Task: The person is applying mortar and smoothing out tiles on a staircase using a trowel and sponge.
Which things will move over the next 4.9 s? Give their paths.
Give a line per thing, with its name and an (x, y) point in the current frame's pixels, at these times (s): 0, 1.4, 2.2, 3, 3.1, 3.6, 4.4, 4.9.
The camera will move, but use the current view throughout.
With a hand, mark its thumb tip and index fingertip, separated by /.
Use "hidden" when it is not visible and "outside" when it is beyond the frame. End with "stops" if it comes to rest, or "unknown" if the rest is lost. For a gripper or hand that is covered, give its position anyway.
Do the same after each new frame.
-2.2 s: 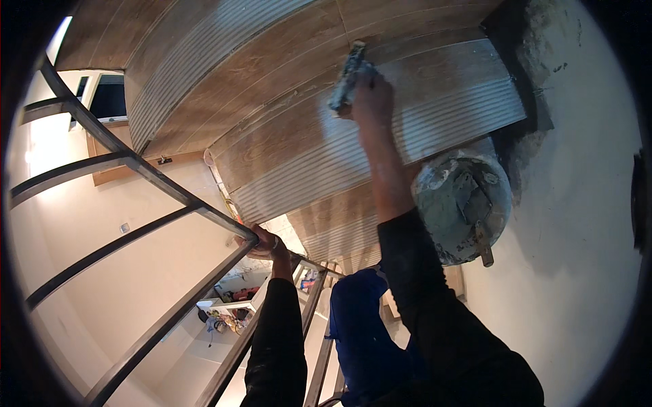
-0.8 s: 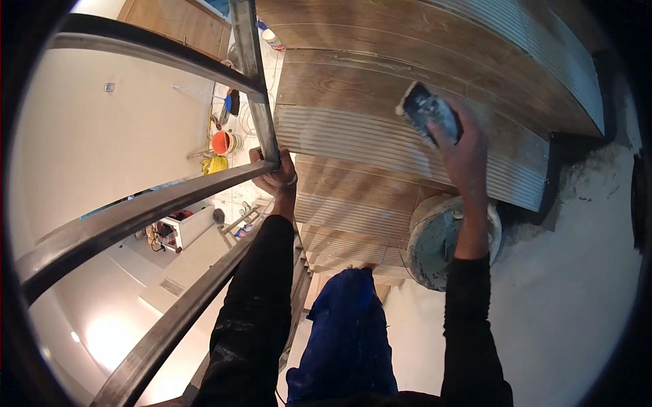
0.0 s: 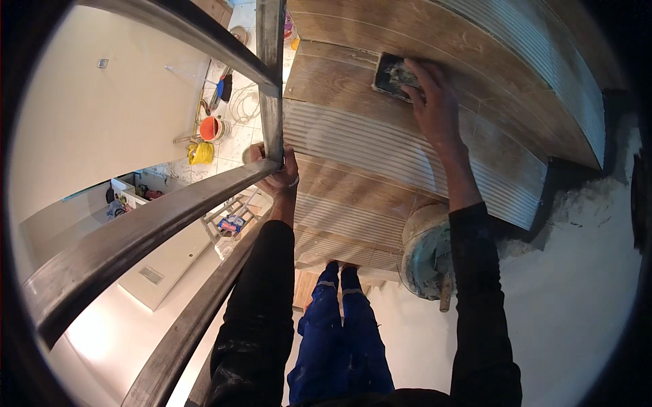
sponge grout float with dark back: (399, 78) (340, 69) (337, 60) (439, 257) (433, 242) (443, 260) (344, 68) (368, 74)
left hand: (286, 146)/(270, 150) (280, 145)/(270, 153) (282, 143)/(273, 150) (271, 130)/(254, 142) (268, 128)/(253, 143) (274, 137)/(262, 150) (284, 147)/(271, 150) (286, 149)/(275, 153)
right hand: (403, 86)/(408, 61) (347, 74)/(352, 49) (343, 66)/(342, 40) (446, 247)/(449, 244) (434, 235)/(437, 234) (461, 255)/(450, 251) (359, 85)/(350, 60) (378, 88)/(378, 63)

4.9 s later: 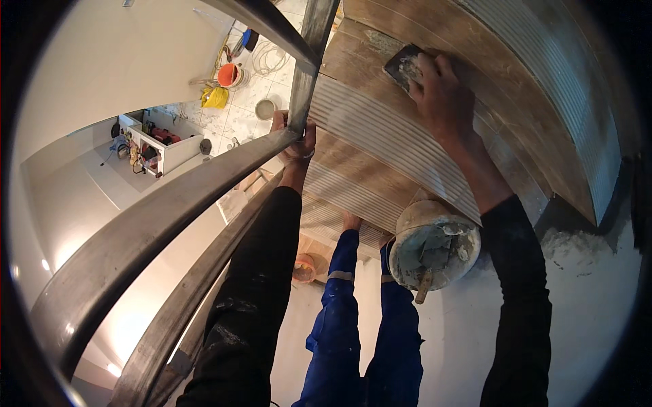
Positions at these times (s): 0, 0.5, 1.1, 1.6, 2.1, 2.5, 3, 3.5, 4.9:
sponge grout float with dark back: (409, 68) (365, 42) (419, 72) (428, 95) (394, 59) (403, 66) (415, 74) (379, 54) (510, 189)
left hand: (312, 117)/(300, 119) (309, 117)/(295, 120) (311, 117)/(300, 122) (309, 119)/(298, 126) (310, 119)/(300, 124) (310, 121)/(300, 126) (309, 120)/(299, 124) (303, 119)/(293, 126) (286, 116)/(277, 119)
right hand: (415, 84)/(421, 60) (376, 53)/(368, 37) (425, 83)/(424, 56) (437, 110)/(441, 81) (408, 66)/(406, 44) (416, 75)/(415, 51) (428, 82)/(427, 58) (385, 63)/(386, 40) (524, 204)/(527, 197)

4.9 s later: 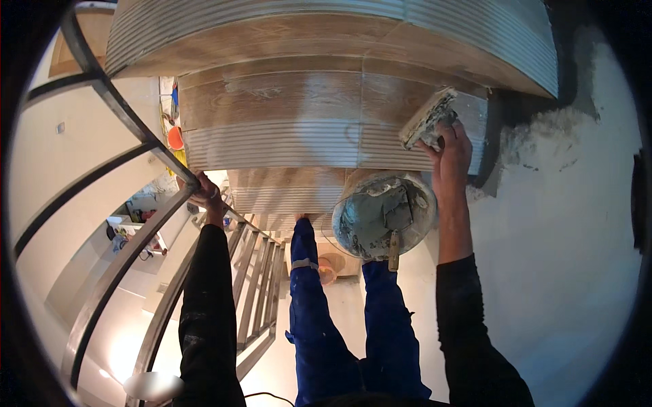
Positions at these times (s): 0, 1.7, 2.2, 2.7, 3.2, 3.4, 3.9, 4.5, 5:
sponge grout float with dark back: (430, 120) (449, 105) (352, 77) (433, 85) (484, 102) (480, 97) (486, 113) (408, 97) (414, 80)
left hand: (221, 164)/(216, 169) (298, 271)/(283, 258) (296, 278)/(282, 265) (292, 284)/(280, 272) (295, 280)/(282, 268) (293, 281)/(281, 269) (284, 272)/(272, 260) (279, 268)/(269, 255) (284, 279)/(271, 268)
right hand: (455, 127)/(458, 117) (465, 109)/(455, 100) (385, 81)/(385, 77) (450, 88)/(446, 82) (484, 114)/(503, 106) (471, 105)/(490, 95) (496, 114)/(492, 110) (424, 98)/(414, 88) (444, 89)/(443, 86)

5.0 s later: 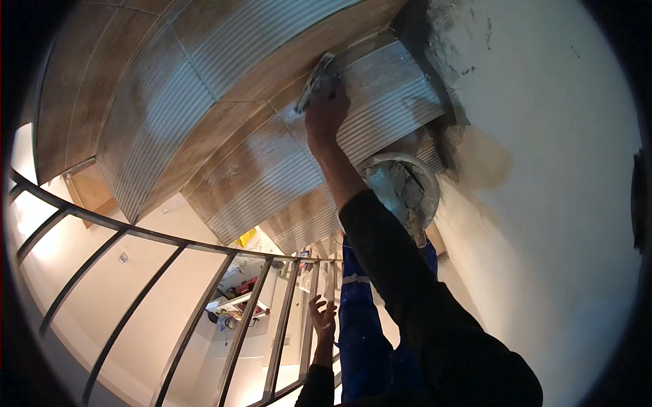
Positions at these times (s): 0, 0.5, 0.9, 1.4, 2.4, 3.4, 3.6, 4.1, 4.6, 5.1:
sponge grout float with dark back: (317, 82) (397, 45) (243, 151) (389, 153) (376, 64) (369, 237) (382, 240) (409, 187) (395, 46) (379, 29)
left hand: (334, 298)/(322, 293) (334, 296)/(324, 290) (327, 296)/(316, 290) (344, 292)/(333, 286) (211, 40)/(195, 28) (382, 81)/(394, 53) (394, 68)/(400, 46) (361, 93)/(370, 69) (176, 74)/(170, 54) (178, 77)/(174, 54)
right hand: (342, 70)/(348, 64) (401, 46)/(404, 42) (260, 138)/(259, 127) (399, 147)/(392, 142) (383, 65)/(383, 60) (384, 229)/(378, 212) (392, 236)/(389, 215) (425, 179)/(421, 166) (409, 44)/(412, 39) (372, 51)/(397, 28)

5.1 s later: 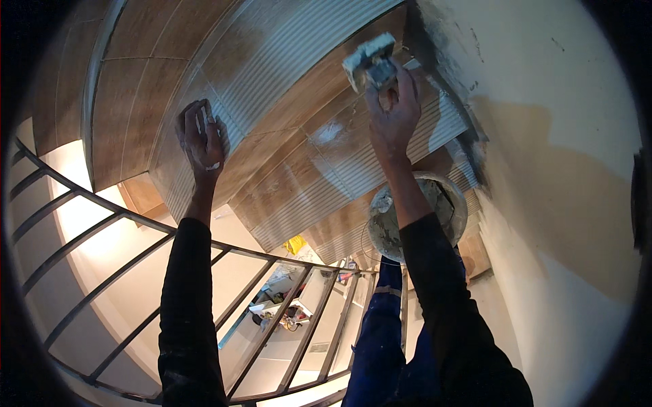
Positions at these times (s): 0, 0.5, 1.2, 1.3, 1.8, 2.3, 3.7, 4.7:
sponge grout float with dark back: (371, 62) (376, 47) (356, 73) (391, 43) (373, 35) (393, 36) (395, 38) (401, 34)
right hand: (367, 84)/(388, 57) (374, 67)/(391, 41) (359, 86)/(365, 57) (388, 60)/(398, 35) (378, 60)/(393, 31) (392, 49)/(405, 23) (390, 51)/(407, 27) (401, 46)/(408, 24)

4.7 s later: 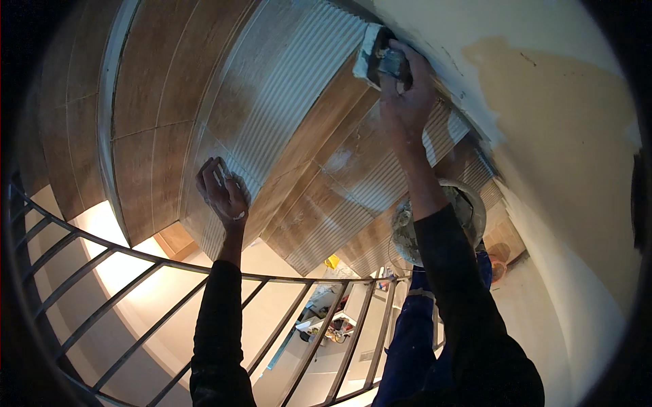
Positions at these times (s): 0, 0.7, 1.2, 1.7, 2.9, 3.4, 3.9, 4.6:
sponge grout float with dark back: (381, 59) (379, 71) (318, 157) (172, 40) (149, 55) (200, 63) (141, 123) (134, 139)
left hand: (227, 175)/(217, 159) (225, 175)/(213, 160) (233, 176)/(216, 165) (238, 174)/(221, 166) (242, 174)/(223, 166) stops
right hand: (383, 71)/(384, 47) (380, 80)/(383, 57) (326, 170)/(315, 139) (183, 57)/(180, 20) (161, 69)/(149, 31) (202, 72)/(205, 34) (151, 114)/(138, 89) (123, 126)/(134, 118)

